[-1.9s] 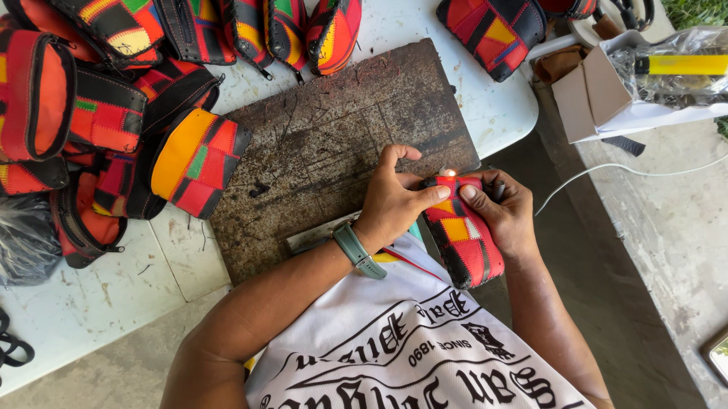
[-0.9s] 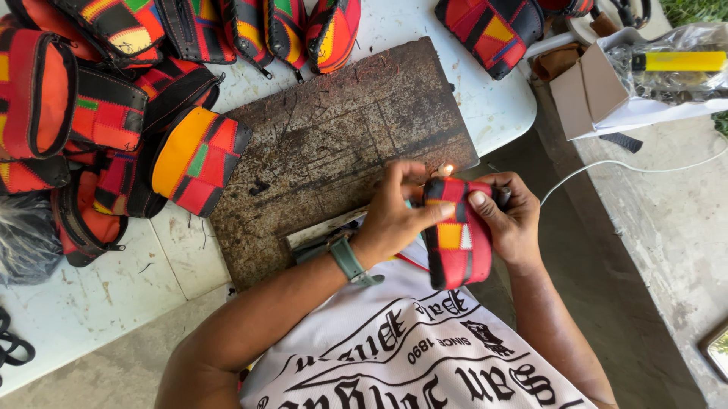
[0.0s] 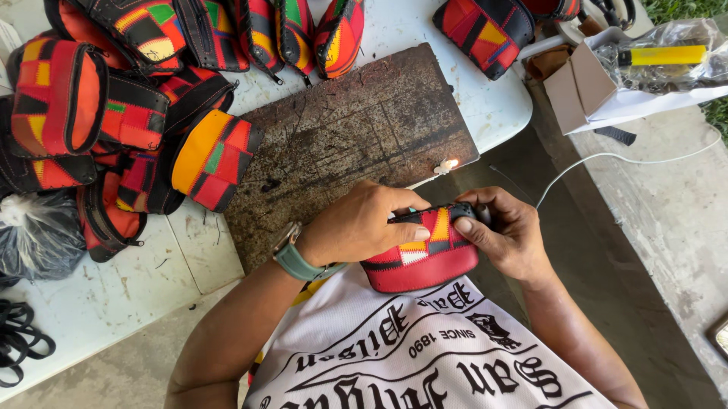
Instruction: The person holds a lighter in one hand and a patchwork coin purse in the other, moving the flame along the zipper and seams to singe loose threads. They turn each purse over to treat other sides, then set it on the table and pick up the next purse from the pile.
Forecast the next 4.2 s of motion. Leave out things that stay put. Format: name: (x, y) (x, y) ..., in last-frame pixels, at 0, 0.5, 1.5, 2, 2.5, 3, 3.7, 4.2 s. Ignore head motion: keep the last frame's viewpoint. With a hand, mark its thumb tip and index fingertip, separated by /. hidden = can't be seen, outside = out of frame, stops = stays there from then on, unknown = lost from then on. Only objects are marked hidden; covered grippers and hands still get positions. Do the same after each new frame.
red patchwork coin purse with yellow and white patches: (421, 250) (431, 234) (448, 209) (448, 211) (449, 216) (452, 193) (434, 210) outside
dark cylindrical lighter-like tool: (482, 214) (487, 205) (500, 194) (503, 194) (508, 195) (507, 196) (494, 198) (543, 88)
left hand: (424, 234)/(427, 207) (426, 237)/(430, 193) (440, 187)/(435, 180) (433, 203)/(416, 178) (425, 199)/(417, 193) (429, 199)/(421, 181) (404, 211)/(409, 163) (382, 7)/outside
right hand: (461, 222)/(460, 204) (462, 206)/(464, 202) (463, 196)/(481, 199) (471, 202)/(484, 200) (479, 211)/(488, 191) (493, 194)/(496, 188) (489, 197)/(479, 192) (507, 90)/(520, 75)

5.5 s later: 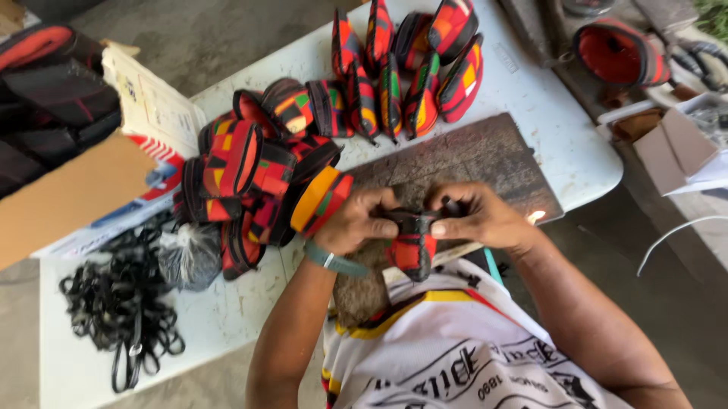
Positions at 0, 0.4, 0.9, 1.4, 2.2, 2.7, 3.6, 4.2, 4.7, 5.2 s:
red and black patchwork coin purse: (412, 242) (411, 242) (434, 239) (491, 289) (529, 275) (539, 271) (534, 277) (537, 271) (534, 274) (540, 276)
dark cylindrical lighter-like tool: (452, 207) (443, 208) (477, 225) (550, 276) (572, 257) (577, 247) (593, 266) (598, 259) (594, 259) (604, 262)
left hand: (396, 231)/(396, 219) (394, 239)/(387, 231) (421, 224)/(412, 213) (475, 283)/(481, 274) (514, 266)/(517, 260) (525, 256)/(523, 254) (521, 258)/(524, 253) (529, 247)/(526, 242) (522, 253)/(521, 247) (528, 251)/(527, 247)
right hand: (430, 233)/(433, 221) (419, 235)/(433, 225) (446, 219)/(465, 215) (509, 285)/(527, 274) (537, 253)/(551, 254) (542, 244)/(557, 245) (549, 258)/(572, 262) (556, 250)/(580, 257) (549, 252)/(573, 256) (559, 254)/(583, 257)

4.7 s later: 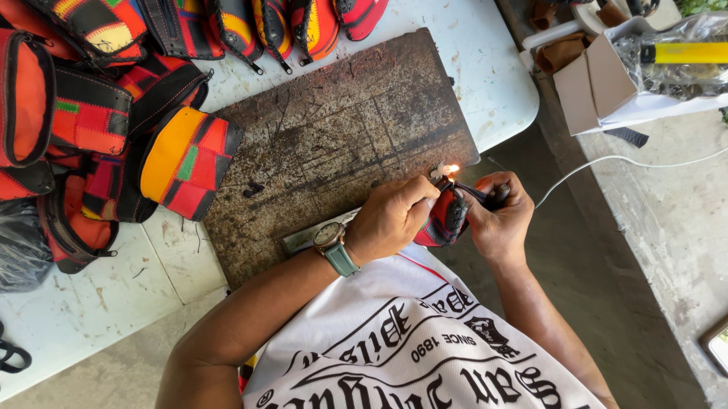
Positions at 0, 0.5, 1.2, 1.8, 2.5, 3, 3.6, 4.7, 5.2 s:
red and black patchwork coin purse: (444, 217) (450, 218) (441, 214) (395, 227) (370, 237) (326, 175) (333, 178) (311, 150) (323, 168)
dark cylindrical lighter-like tool: (499, 195) (508, 199) (496, 192) (464, 226) (423, 177) (382, 193) (401, 175) (401, 151) (395, 174)
left hand: (432, 198)/(432, 192) (439, 196)/(438, 192) (431, 196)/(428, 192) (386, 256)/(389, 249) (348, 206)/(369, 187) (320, 183)/(302, 191) (323, 203)/(289, 171) (282, 185)/(253, 142) (295, 214)/(301, 207)
right hand: (458, 190)/(481, 193) (468, 192)/(489, 194) (458, 188)/(480, 192) (415, 226)/(443, 218) (398, 180)/(404, 199) (396, 165)/(369, 147) (352, 195)/(363, 161) (366, 150)/(373, 145) (385, 139)/(372, 136)

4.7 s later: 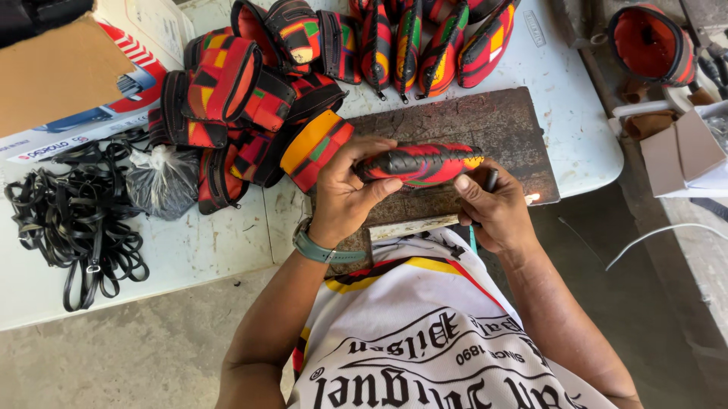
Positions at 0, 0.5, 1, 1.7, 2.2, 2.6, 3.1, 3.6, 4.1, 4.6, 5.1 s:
red and black patchwork coin purse: (419, 165) (424, 181) (441, 186) (422, 208) (417, 195) (413, 190) (412, 184) (440, 218) (471, 260) (497, 261) (503, 252)
dark cylindrical lighter-like tool: (489, 184) (480, 201) (484, 194) (464, 176) (465, 165) (454, 167) (441, 160) (490, 218) (550, 256) (559, 258) (566, 262)
left hand: (396, 182)/(384, 145) (393, 212)/(403, 203) (416, 179)/(408, 173) (405, 201)/(395, 190) (408, 190)/(397, 170) (409, 174)/(401, 176) (415, 148)/(400, 148) (431, 201)/(431, 188) (466, 248)/(464, 245) (504, 233)/(506, 230) (514, 223)/(514, 218)
right hand: (460, 177)/(464, 176) (480, 169)/(466, 167) (441, 202)/(462, 180) (439, 206)/(450, 187) (428, 189)/(441, 175) (430, 184)/(440, 184) (426, 155)/(436, 156) (458, 201)/(483, 204) (518, 258)/(506, 235) (544, 257)/(535, 250) (598, 238)/(565, 240)

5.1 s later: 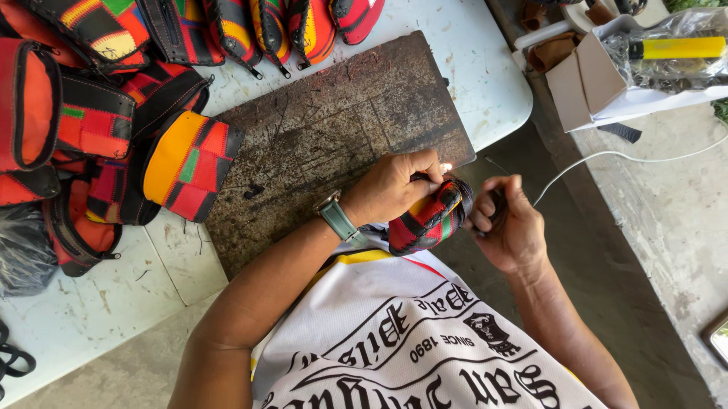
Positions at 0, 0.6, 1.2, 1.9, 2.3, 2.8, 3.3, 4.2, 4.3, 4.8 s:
red and black patchwork coin purse: (430, 217) (431, 216) (432, 217) (415, 229) (382, 227) (373, 209) (378, 215) (414, 227) (415, 224) (426, 225)
dark cylindrical lighter-like tool: (493, 208) (505, 194) (505, 193) (535, 181) (445, 200) (509, 146) (442, 192) (491, 203) (484, 205) (495, 182)
left hand: (434, 184)/(434, 179) (431, 182)/(430, 179) (432, 180)/(429, 178) (409, 232)/(400, 235) (382, 242)/(373, 238) (373, 233)/(375, 223) (381, 234)/(378, 227) (405, 231)/(404, 224) (412, 236)/(405, 227) (415, 210)/(418, 208)
right hand: (517, 177)/(488, 186) (533, 176)/(508, 184) (539, 173)/(513, 181) (523, 184)/(526, 174) (408, 212)/(427, 190) (484, 154)/(479, 131) (412, 219)/(403, 197) (452, 225)/(454, 201) (447, 227)/(447, 203) (458, 194)/(458, 186)

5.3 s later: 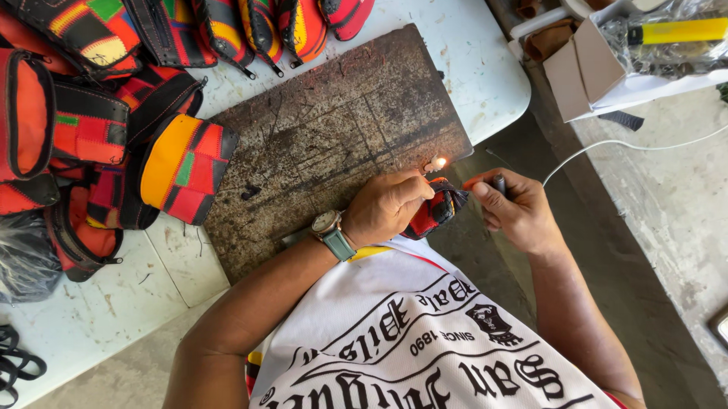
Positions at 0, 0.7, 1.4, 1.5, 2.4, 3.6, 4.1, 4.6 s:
red and black patchwork coin purse: (436, 209) (435, 214) (435, 216) (436, 213) (436, 213) (419, 205) (405, 212) (428, 213)
dark cylindrical lighter-like tool: (497, 189) (505, 188) (510, 189) (508, 189) (494, 194) (488, 198) (459, 189) (498, 204)
left hand: (424, 195)/(428, 192) (433, 241)/(432, 236) (427, 189)/(424, 187) (427, 187)/(424, 185) (429, 186)/(425, 186) (418, 230)/(416, 219) (412, 226)/(409, 219) (424, 238)/(425, 228)
right hand: (478, 187)/(469, 188) (479, 195)/(475, 188) (512, 174)/(491, 180) (509, 174)/(488, 179) (510, 173)/(490, 184) (453, 211)/(479, 191) (421, 206)/(439, 194) (469, 219)/(460, 188)

